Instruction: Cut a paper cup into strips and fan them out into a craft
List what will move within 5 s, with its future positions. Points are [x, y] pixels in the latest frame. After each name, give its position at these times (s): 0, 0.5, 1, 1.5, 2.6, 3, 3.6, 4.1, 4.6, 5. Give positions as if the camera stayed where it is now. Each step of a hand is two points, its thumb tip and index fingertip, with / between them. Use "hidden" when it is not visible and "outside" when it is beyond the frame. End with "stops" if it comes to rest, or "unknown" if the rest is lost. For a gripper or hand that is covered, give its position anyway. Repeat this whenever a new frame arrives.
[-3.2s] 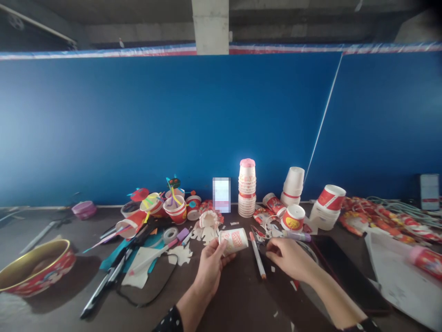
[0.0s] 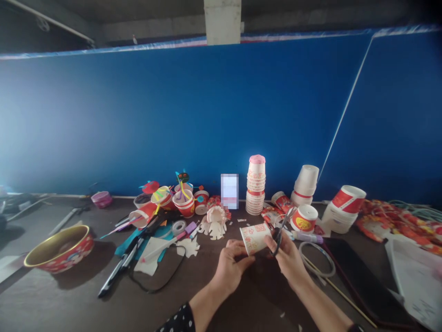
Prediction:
white paper cup with red print: [256, 238] [255, 249] [255, 250] [240, 226] [232, 226] [238, 229] stops
black-handled scissors: [280, 235] [276, 239] [275, 238] [268, 247] [260, 263] [261, 262] [262, 260] stops
left hand: [256, 258]/[253, 256] [245, 243]/[243, 236] [255, 257]/[258, 243] [237, 231]/[240, 223] [231, 226]/[237, 221] [238, 231]/[242, 222] [239, 232]/[244, 228] stops
right hand: [265, 237]/[269, 238] [264, 243]/[268, 239] [263, 240]/[266, 237] [262, 251]/[264, 263] [258, 270]/[264, 292] [258, 266]/[260, 286] [257, 263]/[261, 286] [259, 263]/[265, 286] stops

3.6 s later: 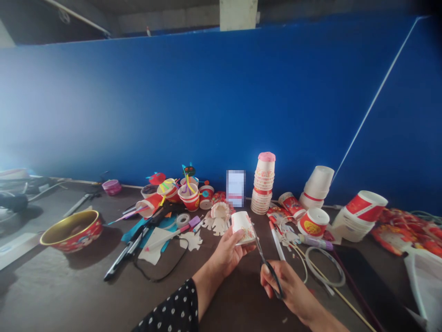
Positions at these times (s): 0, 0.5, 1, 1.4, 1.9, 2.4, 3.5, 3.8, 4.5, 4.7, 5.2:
left hand: [244, 230]/[249, 226] [244, 229]/[248, 226] [243, 229]/[248, 227] [243, 229]/[245, 225] [244, 230]/[248, 226] [245, 229]/[248, 223] [250, 233]/[254, 230] [250, 233]/[253, 229] [250, 234]/[251, 229] [249, 235]/[251, 225] [238, 223]/[247, 221]

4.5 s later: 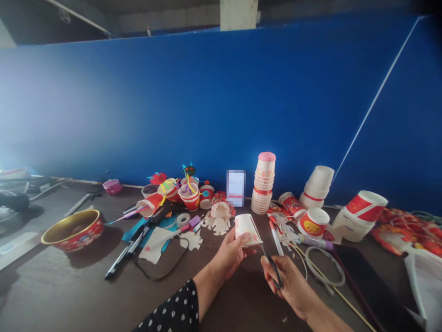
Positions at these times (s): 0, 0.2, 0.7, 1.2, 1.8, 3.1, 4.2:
white paper cup with red print: [247, 230] [246, 230] [246, 227] [235, 220] [246, 226] [246, 226] [254, 232]
black-handled scissors: [266, 255] [266, 254] [266, 253] [258, 264] [258, 265] [257, 261] [261, 263]
left hand: [250, 234]/[252, 229] [250, 234]/[251, 225] [238, 222]/[248, 221] [228, 215]/[234, 212] [241, 224]/[243, 216] [242, 224]/[244, 220] [250, 230]/[253, 226]
right hand: [261, 255]/[267, 280] [262, 255]/[267, 280] [262, 256]/[264, 278] [252, 269]/[262, 290] [250, 266]/[263, 288] [249, 269]/[263, 287] [251, 265]/[262, 285]

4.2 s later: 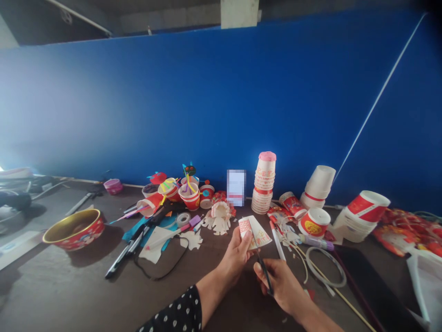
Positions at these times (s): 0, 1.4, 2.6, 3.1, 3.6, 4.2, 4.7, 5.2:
white paper cup with red print: [254, 232] [251, 231] [238, 228] [235, 229] [241, 228] [236, 222] [241, 227] [237, 224]
left hand: [251, 231]/[253, 226] [244, 227]/[249, 225] [235, 218]/[240, 219] [229, 214]/[236, 217] [231, 217]/[238, 216] [225, 212]/[230, 215] [236, 222]/[238, 222] unknown
right hand: [251, 265]/[262, 285] [253, 259]/[262, 281] [260, 263]/[264, 286] [260, 266]/[264, 288] [266, 257]/[267, 280] [270, 256]/[267, 286] [259, 260]/[263, 284] [250, 270]/[267, 289]

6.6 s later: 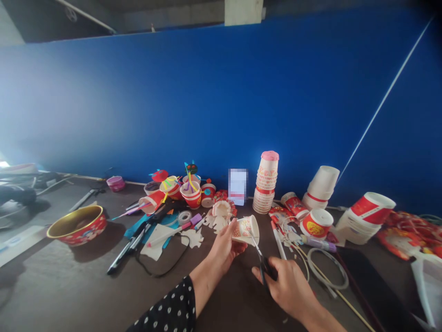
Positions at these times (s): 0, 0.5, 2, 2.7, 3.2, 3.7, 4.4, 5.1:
left hand: [237, 218]/[242, 228] [237, 220]/[242, 228] [237, 220]/[238, 227] [237, 219]/[235, 225] [241, 222]/[239, 229] [240, 221]/[236, 226] [239, 220]/[234, 219] [245, 225]/[238, 224]
right hand: [256, 267]/[270, 282] [259, 261]/[271, 276] [258, 261]/[271, 279] [261, 260]/[274, 276] stops

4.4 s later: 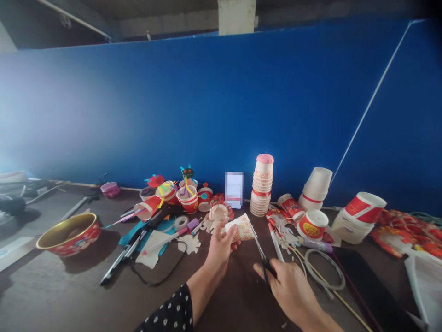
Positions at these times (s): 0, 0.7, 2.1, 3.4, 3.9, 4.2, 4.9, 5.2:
left hand: [237, 224]/[231, 223] [243, 229]/[236, 227] [242, 229]/[233, 222] [241, 228]/[235, 219] [240, 229]/[236, 221] [244, 232]/[240, 225] [243, 231]/[236, 220] [241, 230]/[235, 219]

